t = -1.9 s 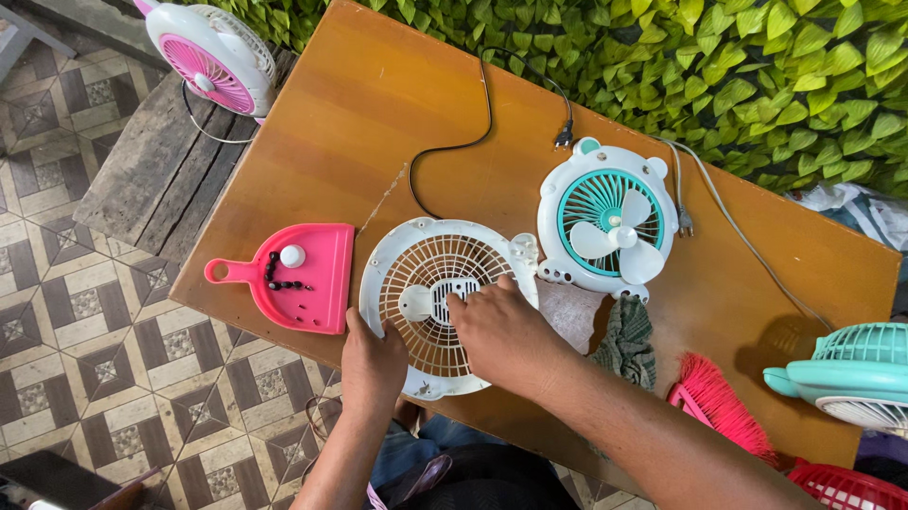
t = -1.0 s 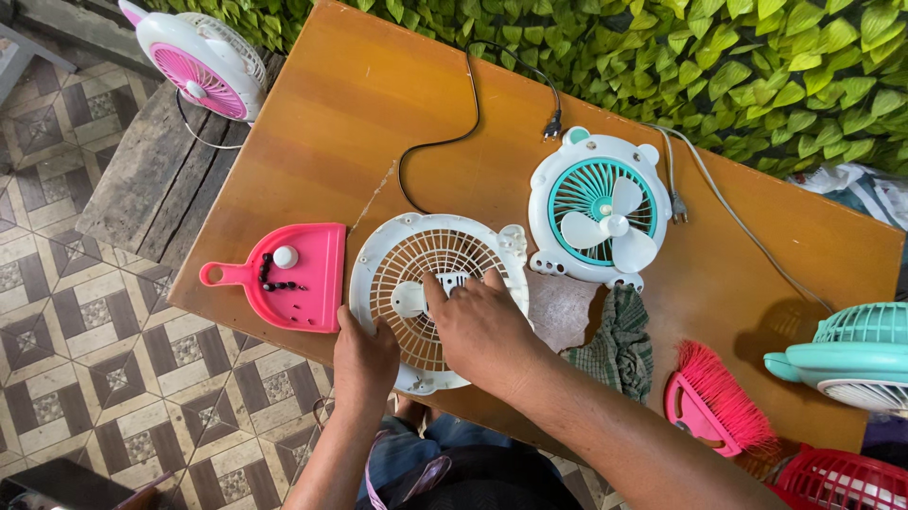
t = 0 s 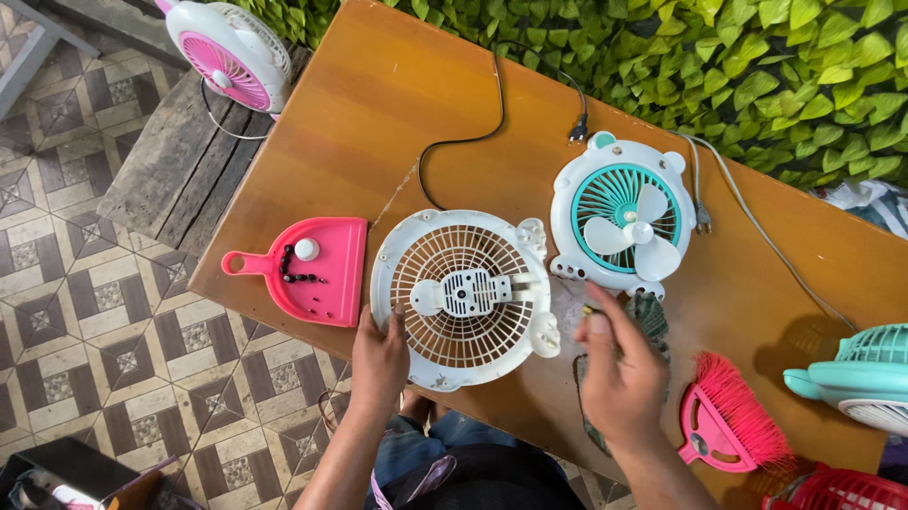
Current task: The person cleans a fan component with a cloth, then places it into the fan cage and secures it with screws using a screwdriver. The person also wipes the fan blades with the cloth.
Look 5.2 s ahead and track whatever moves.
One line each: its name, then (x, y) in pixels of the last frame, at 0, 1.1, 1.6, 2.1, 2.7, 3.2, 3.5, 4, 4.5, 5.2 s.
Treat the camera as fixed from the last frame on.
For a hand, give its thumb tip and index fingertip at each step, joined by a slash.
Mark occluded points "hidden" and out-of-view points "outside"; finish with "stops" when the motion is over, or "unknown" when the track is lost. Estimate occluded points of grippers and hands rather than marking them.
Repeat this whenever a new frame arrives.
white round fan cage with motor: (461, 297) (474, 253) (458, 197) (457, 182) stops
white three-blade fan propeller: (638, 232) (638, 232) (633, 245) (625, 271) (461, 332) (438, 313) (440, 323) (437, 328) (439, 319) (447, 323)
green checked cloth: (645, 326) (645, 326) (645, 326) (645, 326) (645, 326) (707, 448) (518, 407) (441, 312) (445, 306) (480, 343)
yellow-handled screwdriver: (582, 306) (560, 346) (553, 340) stops
left hand: (401, 305)/(399, 305) (408, 306)/(425, 321) (405, 237)/(431, 253) (403, 327)/(415, 326) (404, 349)/(401, 321) (434, 349)/(429, 299) (434, 355)/(429, 304) (431, 350)/(429, 310) (440, 355)/(428, 305) (443, 365)/(432, 301)
right hand: (595, 325)/(591, 293) (564, 372)/(572, 351) (642, 295)/(688, 265) (668, 303)/(677, 297) (617, 402)/(636, 393) (720, 457)/(742, 461) (529, 444)/(561, 434) (472, 345)/(480, 290) (464, 340)/(488, 307) (514, 373)/(506, 351)

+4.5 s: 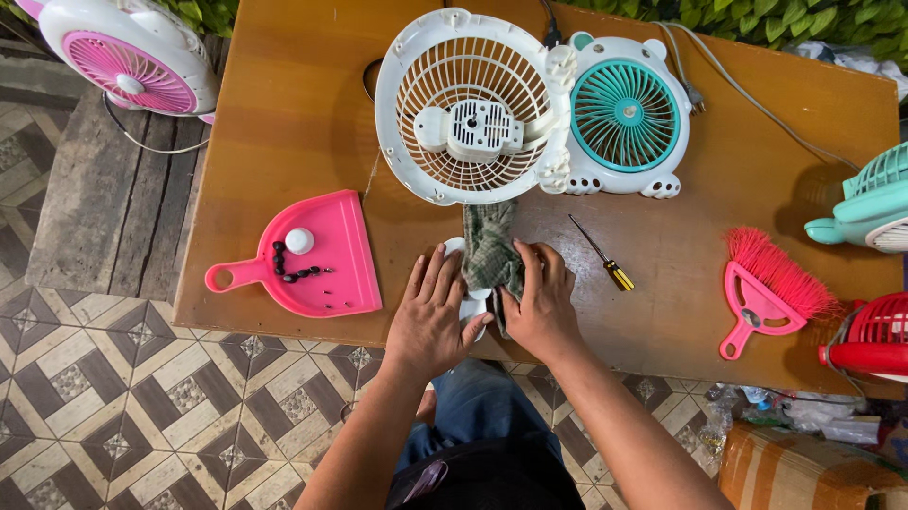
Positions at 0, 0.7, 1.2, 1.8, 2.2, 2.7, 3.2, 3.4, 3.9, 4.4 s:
white three-blade fan propeller: (470, 283) (481, 283) (474, 287) (478, 283) (483, 281) (474, 273) (478, 249) (481, 255) (465, 255) (471, 254)
green checked cloth: (491, 252) (547, 271) (499, 259) (504, 276) (510, 255) (533, 267) (544, 291) (529, 256) (500, 244) (517, 242)
left hand: (489, 315)/(456, 270) (497, 323)/(461, 265) (495, 323)/(461, 265) (495, 322)/(459, 271) (499, 325)/(464, 263) (474, 304)/(455, 257) (483, 307)/(470, 247) (482, 320)/(474, 263) (483, 313)/(471, 259) (483, 310)/(469, 256)
right hand: (505, 294)/(522, 250) (567, 309)/(552, 290) (509, 284)/(503, 260) (510, 303)/(508, 285) (514, 277)/(518, 258) (529, 296)/(534, 274) (539, 307)/(545, 286) (527, 277)/(530, 252) (506, 273)/(498, 248) (512, 267)/(510, 245)

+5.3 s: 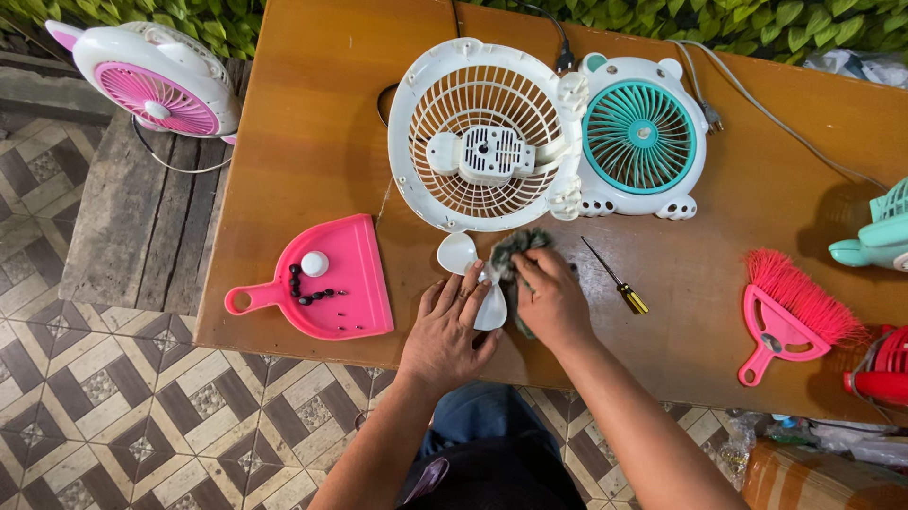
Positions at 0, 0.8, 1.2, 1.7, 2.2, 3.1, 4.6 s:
white three-blade fan propeller: (481, 275) (484, 278) (477, 276) (483, 292) (486, 298) (485, 307) (483, 307)
green checked cloth: (519, 258) (515, 252) (499, 256) (544, 277) (534, 297) (535, 285) (523, 289)
left hand: (496, 332)/(483, 282) (498, 333)/(484, 280) (487, 344)/(459, 273) (458, 321)/(453, 291) (496, 343)/(499, 294) (503, 355)/(492, 290) (505, 357)/(489, 291)
right hand: (518, 278)/(517, 256) (515, 273)/(515, 253) (492, 299)/(484, 274) (533, 291)/(539, 273) (527, 336)/(528, 311) (521, 307)/(522, 297) (519, 311)/(520, 297)

